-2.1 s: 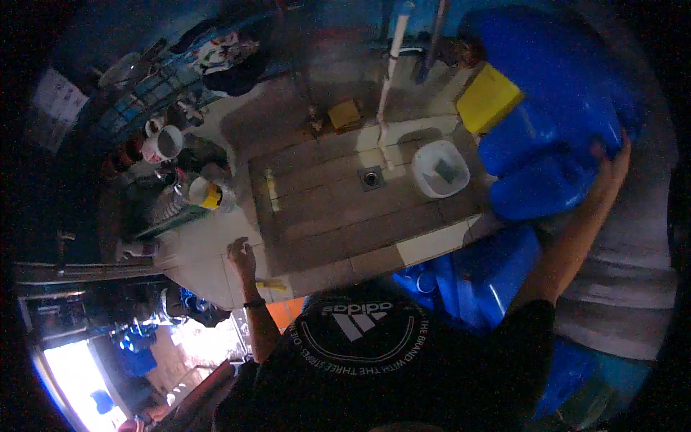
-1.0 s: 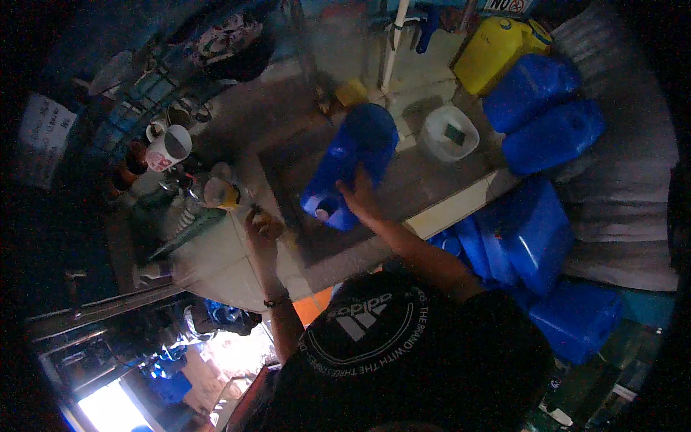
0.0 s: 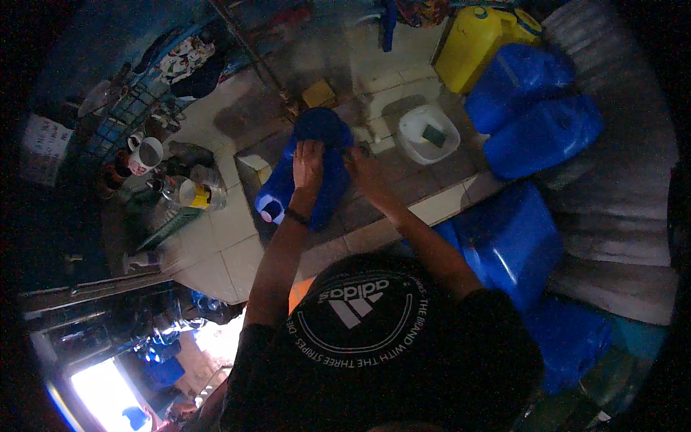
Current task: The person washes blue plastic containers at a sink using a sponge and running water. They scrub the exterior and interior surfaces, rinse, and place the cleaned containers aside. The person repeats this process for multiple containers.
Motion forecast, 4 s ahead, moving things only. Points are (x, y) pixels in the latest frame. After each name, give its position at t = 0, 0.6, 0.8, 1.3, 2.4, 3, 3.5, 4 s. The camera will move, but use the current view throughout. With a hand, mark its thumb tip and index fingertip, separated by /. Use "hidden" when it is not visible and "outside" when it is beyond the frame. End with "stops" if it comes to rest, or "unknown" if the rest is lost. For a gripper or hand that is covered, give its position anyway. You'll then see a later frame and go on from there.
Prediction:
blue plastic jerrycan: (307, 173) (307, 172) (307, 173) (306, 172) (309, 184) (322, 190) (325, 190) (310, 180)
yellow utility knife: (349, 154) (341, 152) (341, 145) (341, 128) (360, 144) (304, 148) (373, 108) (389, 175)
blue plastic seal strip: hidden hidden hidden hidden hidden hidden (378, 126) (376, 183)
left hand: (318, 153)/(320, 144) (319, 153)/(321, 142) (318, 153)/(322, 142) (322, 155)/(325, 145) (272, 165)/(268, 164) (309, 180)/(298, 178) (329, 194)/(335, 175) (368, 217)/(365, 196)
right hand: (350, 162)/(348, 152) (343, 159)/(341, 154) (345, 164)/(342, 159) (338, 133)/(345, 120) (345, 159)/(359, 139) (316, 153)/(311, 146) (378, 121)/(378, 114) (380, 198)/(380, 195)

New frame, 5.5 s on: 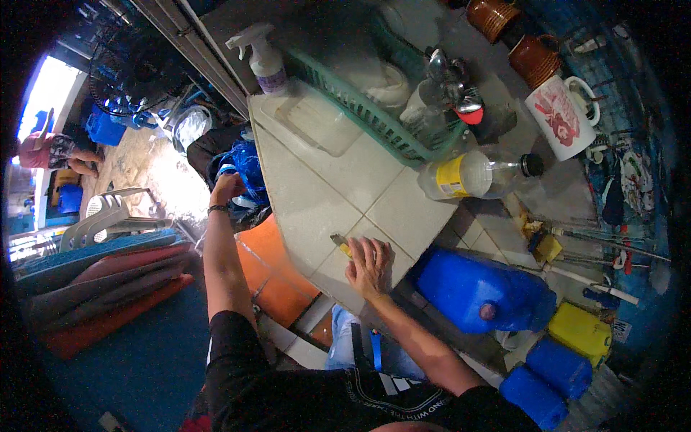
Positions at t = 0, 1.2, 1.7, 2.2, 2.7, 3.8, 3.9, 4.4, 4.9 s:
blue plastic jerrycan: (483, 294) (495, 301) (488, 294) (491, 295) (495, 299) (439, 277) (439, 272) (479, 296) (446, 273)
yellow utility knife: (343, 246) (370, 280) stops
yellow and green sponge: hidden (512, 331) (532, 337) (570, 341) (567, 328) (541, 334) (546, 338) (544, 342) (525, 345)
left hand: (240, 173)/(242, 178) (517, 326)/(517, 308) (508, 318)/(510, 298) (513, 322)/(507, 301) (520, 325)/(515, 305) (448, 273)/(435, 255) (443, 266)/(429, 250) (513, 307)/(511, 295) (449, 292)/(443, 266)
right hand: (353, 265)/(354, 240) (495, 325)/(499, 322) (519, 321)/(523, 318) (546, 317)/(555, 310) (536, 311)/(547, 302) (515, 306)/(517, 296) (505, 315)/(517, 306) (516, 325)/(518, 316) (489, 319)/(498, 313)

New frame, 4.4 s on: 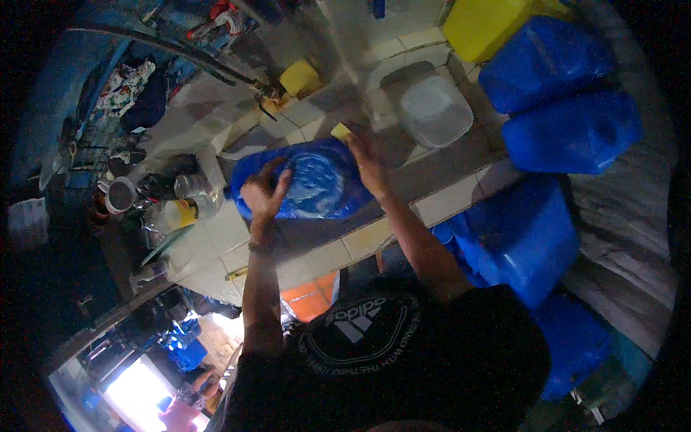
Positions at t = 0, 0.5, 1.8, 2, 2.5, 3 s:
blue plastic jerrycan: (302, 181) (296, 192) (298, 183) (298, 181) (313, 177) (329, 184)
yellow and green sponge: (342, 133) (336, 166) (319, 182) (343, 166) (292, 166) (272, 157)
left hand: (283, 173)/(277, 168) (269, 221)/(256, 215) (261, 207)/(252, 200) (263, 206)/(255, 199) (264, 199)/(254, 193) (268, 200)/(260, 190)
right hand: (349, 146)/(348, 135) (328, 178)/(329, 164) (319, 182)/(321, 163) (342, 170)/(356, 155) (300, 173)/(305, 152) (283, 165)/(284, 151)

